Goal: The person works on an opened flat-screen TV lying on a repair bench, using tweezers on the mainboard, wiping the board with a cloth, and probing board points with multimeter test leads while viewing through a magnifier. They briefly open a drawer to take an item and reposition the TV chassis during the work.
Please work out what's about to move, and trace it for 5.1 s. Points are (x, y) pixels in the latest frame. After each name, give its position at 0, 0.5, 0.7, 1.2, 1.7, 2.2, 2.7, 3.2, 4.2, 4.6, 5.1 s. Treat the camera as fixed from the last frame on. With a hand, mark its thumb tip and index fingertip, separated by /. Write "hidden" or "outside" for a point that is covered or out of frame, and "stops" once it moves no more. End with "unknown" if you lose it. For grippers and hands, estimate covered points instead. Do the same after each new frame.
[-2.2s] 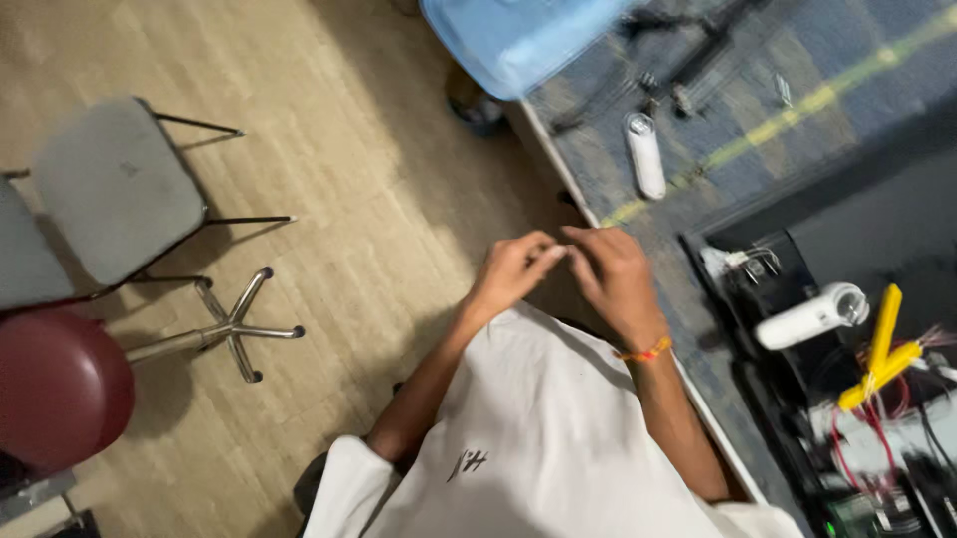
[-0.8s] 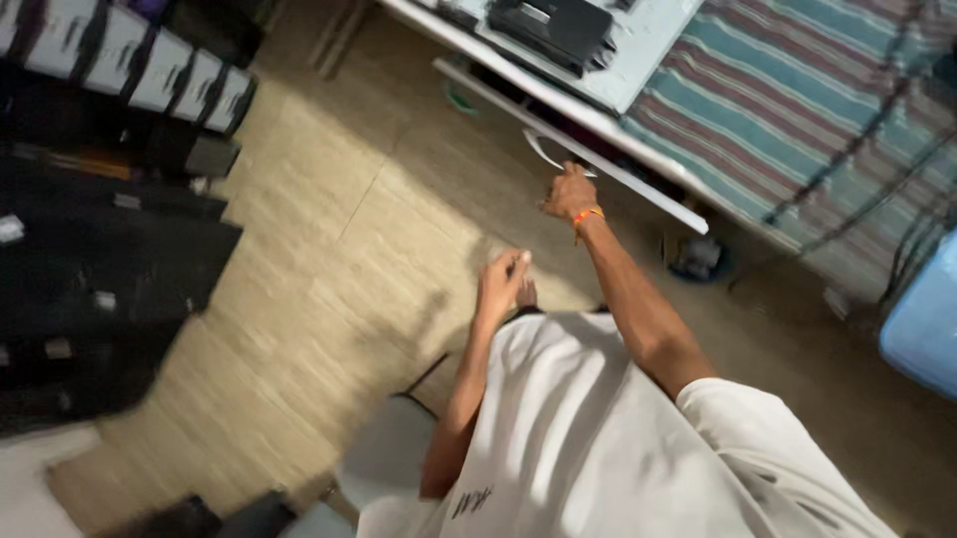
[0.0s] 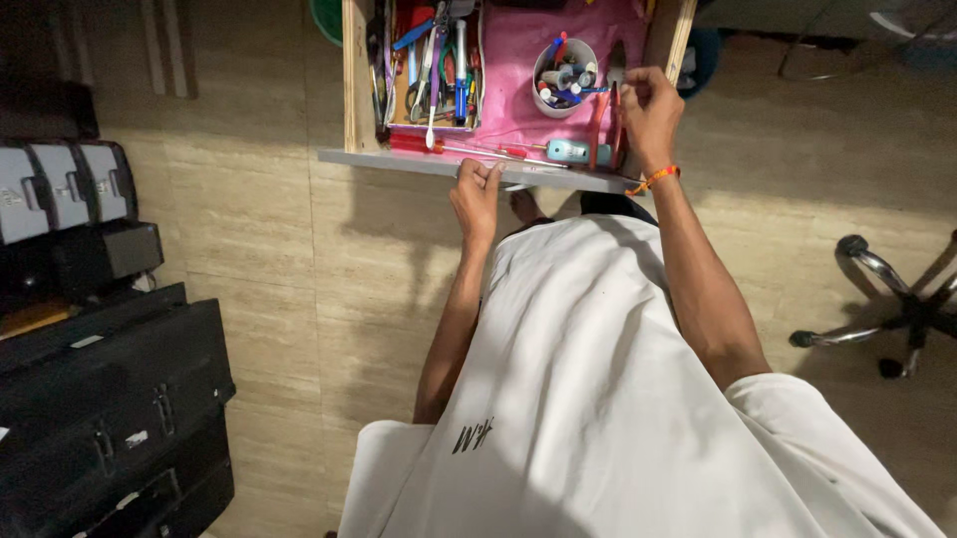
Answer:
wooden tool drawer with pink lining: (508, 105) (501, 121) (502, 119) (522, 61) (662, 21) hidden hidden hidden hidden hidden hidden
metal tweezers: hidden hidden hidden (731, 100) outside outside outside outside outside outside outside
left hand: (501, 161)/(486, 172) (505, 176)/(491, 190) (504, 175)/(489, 191) (503, 107)/(491, 120) outside outside outside outside outside outside outside
right hand: (622, 81)/(624, 73) (581, 124)/(585, 106) (580, 122)/(582, 117) (777, 113)/(777, 112) outside outside outside outside outside outside outside

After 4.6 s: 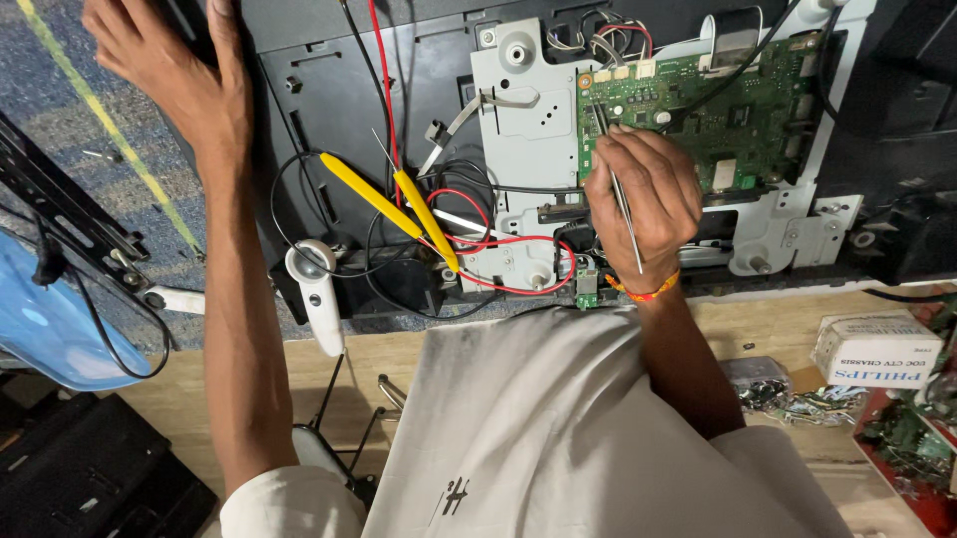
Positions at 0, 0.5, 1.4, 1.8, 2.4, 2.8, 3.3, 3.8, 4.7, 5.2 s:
left hand: (225, 28)/outside (230, 32)/outside (230, 35)/outside (231, 11)/outside (227, 13)/(197, 10) (231, 8)/(194, 8) (228, 13)/outside (232, 9)/(190, 5) (229, 14)/(191, 5) (230, 10)/(197, 13)

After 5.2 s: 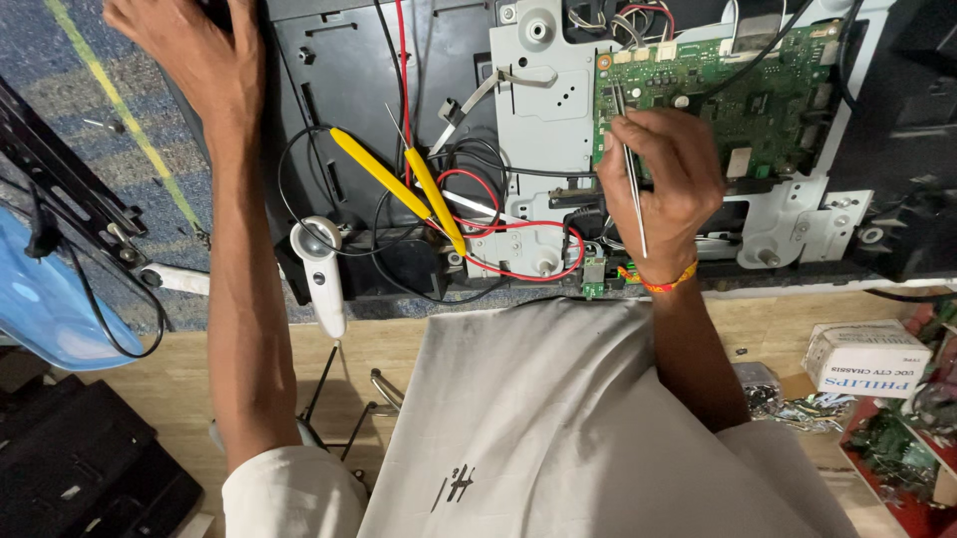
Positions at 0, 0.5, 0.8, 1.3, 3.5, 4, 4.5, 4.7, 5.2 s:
metal tweezers: (631, 170) (632, 171) (635, 171) (638, 171) (657, 165) (693, 196) (738, 248) (690, 294) (518, 168)
opened flat-screen TV: (627, 117) (627, 118) (628, 118) (628, 118) hidden hidden (653, 98) stops
right hand: (613, 134)/(621, 123) (615, 138)/(624, 124) (616, 139)/(624, 125) (614, 138)/(623, 122) (636, 127)/(647, 116) (679, 156)/(687, 158) (715, 224)/(731, 216) (662, 269)/(669, 259) (598, 292)/(603, 268)

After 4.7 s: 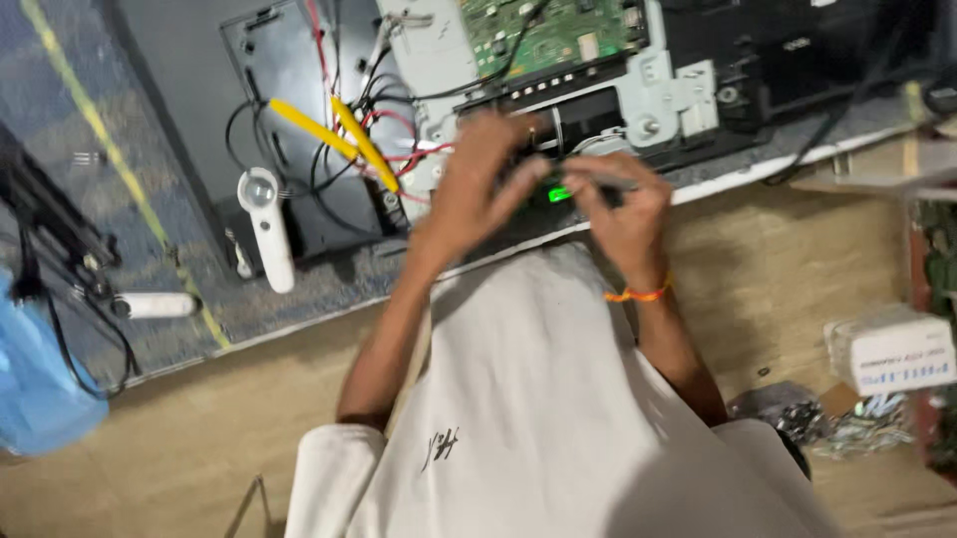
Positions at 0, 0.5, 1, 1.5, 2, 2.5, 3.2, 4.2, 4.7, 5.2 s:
metal tweezers: (598, 176) (434, 120) (307, 76) (303, 91) (303, 91) (303, 91) (303, 91) (303, 91) (303, 91) hidden
wooden drawer with tape rolls: (875, 167) (875, 167) (875, 167) (875, 167) (875, 167) (875, 167) (875, 167) (875, 167) (875, 167) outside
left hand: (528, 164)/(525, 132) (403, 190)/(398, 176) (315, 101)/(300, 107) (376, 153)/(361, 135) (476, 227)/(477, 212) (455, 178)/(491, 174) (569, 132)/(600, 134) (502, 284)/(510, 294) (573, 206)/(572, 210) (740, 206)/(716, 206)
right hand: (577, 177)/(578, 164) (542, 237)/(541, 215) (491, 265)/(494, 245) (493, 264)/(495, 246) (478, 267)/(492, 265) (471, 281)/(470, 232) (642, 252)/(643, 242) (626, 265)/(623, 247) (663, 251)/(667, 235) (871, 189)/(888, 169)

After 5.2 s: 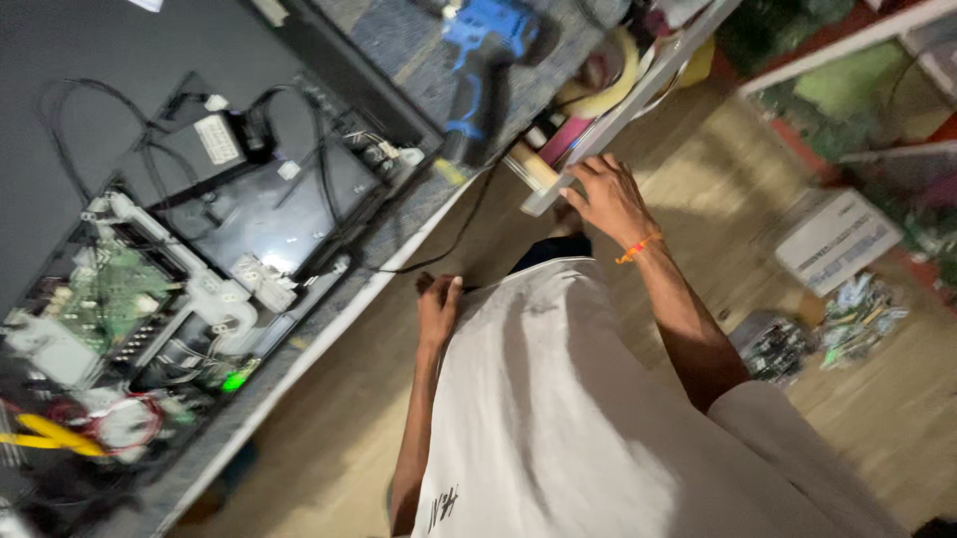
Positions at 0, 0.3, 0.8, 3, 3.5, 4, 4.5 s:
wooden drawer with tape rolls: (621, 97) (651, 64) (673, 92) (678, 82) (641, 72) (617, 46) (617, 46)
left hand: (462, 266)/(459, 267) (573, 194)/(559, 191) (617, 216)/(594, 212) (616, 219)/(599, 212) (590, 198)/(566, 186) (543, 252)/(533, 260) (479, 333)/(485, 341)
right hand: (559, 195)/(564, 171) (594, 178)/(589, 141) (627, 166)/(625, 160) outside (620, 143)/(615, 133) (583, 220)/(573, 218) (494, 265)/(485, 266)

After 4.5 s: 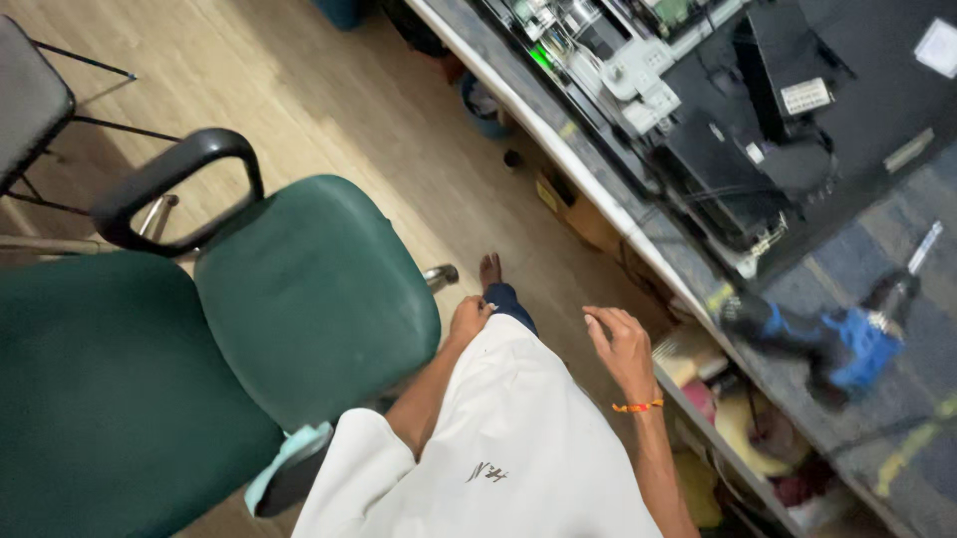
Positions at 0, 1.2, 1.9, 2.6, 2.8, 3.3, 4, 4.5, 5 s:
small white cloth: hidden hidden hidden outside outside outside outside (260, 5) (456, 85)
left hand: (507, 292)/(492, 294) (296, 60)/(305, 73) (121, 1)/(142, 16) outside outside outside outside outside/(284, 19) (441, 75)/(456, 69)
right hand: (588, 318)/(587, 309) (321, 6)/(328, 6) outside outside outside outside outside (271, 14)/(296, 21) (470, 122)/(479, 121)

